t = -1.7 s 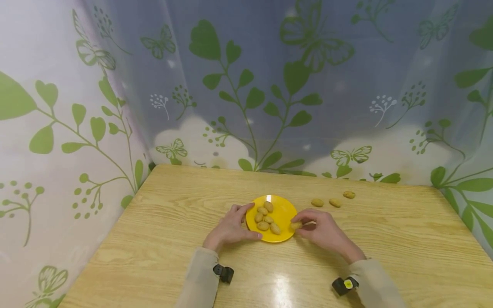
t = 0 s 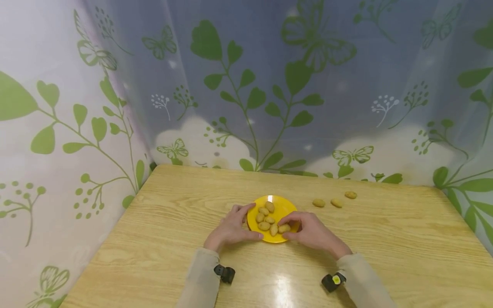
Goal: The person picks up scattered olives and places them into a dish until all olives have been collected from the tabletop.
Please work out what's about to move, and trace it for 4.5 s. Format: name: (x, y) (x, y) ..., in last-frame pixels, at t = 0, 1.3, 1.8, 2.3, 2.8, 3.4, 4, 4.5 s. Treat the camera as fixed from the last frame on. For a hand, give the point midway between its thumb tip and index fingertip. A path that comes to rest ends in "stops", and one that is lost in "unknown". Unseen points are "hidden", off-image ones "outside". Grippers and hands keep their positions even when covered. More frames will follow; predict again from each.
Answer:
right hand: (279, 227) (283, 224) (291, 220) (298, 217) (311, 212) (324, 210) (334, 209) (336, 206)

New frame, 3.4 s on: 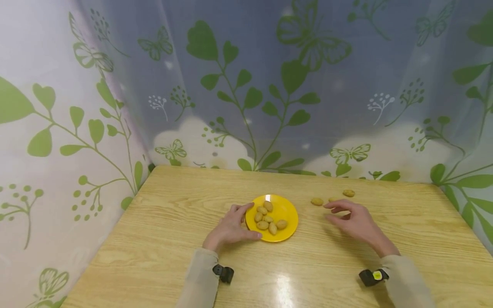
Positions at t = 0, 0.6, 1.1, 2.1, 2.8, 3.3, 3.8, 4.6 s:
right hand: (322, 209) (332, 207) (334, 204) (330, 199) stops

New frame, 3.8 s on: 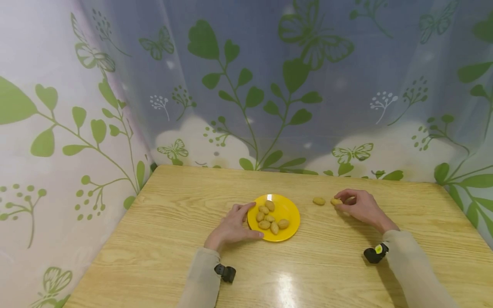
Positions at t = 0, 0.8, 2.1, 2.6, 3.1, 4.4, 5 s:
green olive: (336, 202) (339, 203) (330, 210) (322, 215) (316, 216) (302, 213) (295, 211)
right hand: (330, 200) (333, 201) (325, 209) (317, 214) (312, 215) (298, 212) (290, 209)

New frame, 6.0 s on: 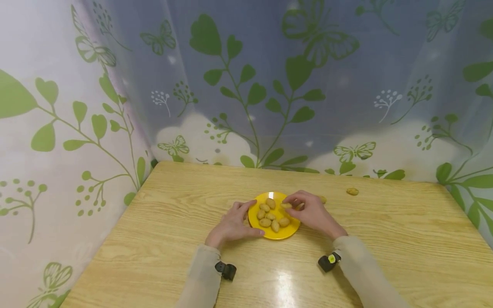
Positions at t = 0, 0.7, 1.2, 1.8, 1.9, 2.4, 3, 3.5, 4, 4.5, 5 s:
right hand: (283, 205) (279, 202) (279, 202) (283, 202) (283, 202) (291, 203) (300, 203) (308, 201) (313, 199) stops

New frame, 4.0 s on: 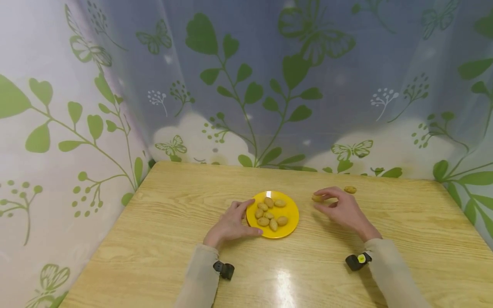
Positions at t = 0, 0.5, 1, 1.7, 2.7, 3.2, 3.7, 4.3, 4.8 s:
green olive: (317, 198) (317, 198) (318, 198) (318, 199) (319, 200) (317, 202) (313, 205) (305, 208) (299, 209)
right hand: (311, 198) (313, 196) (313, 196) (313, 197) (314, 198) (313, 200) (309, 203) (302, 206) (295, 207)

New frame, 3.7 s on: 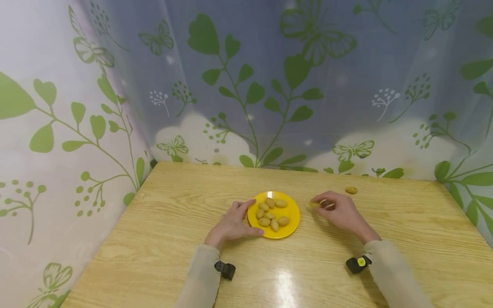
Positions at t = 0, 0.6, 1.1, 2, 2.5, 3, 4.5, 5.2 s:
green olive: (314, 205) (307, 208) (300, 209) (288, 211) (283, 211) (277, 212) stops
right hand: (310, 204) (303, 206) (296, 207) (284, 209) (279, 208) (274, 210) (285, 207) (299, 203)

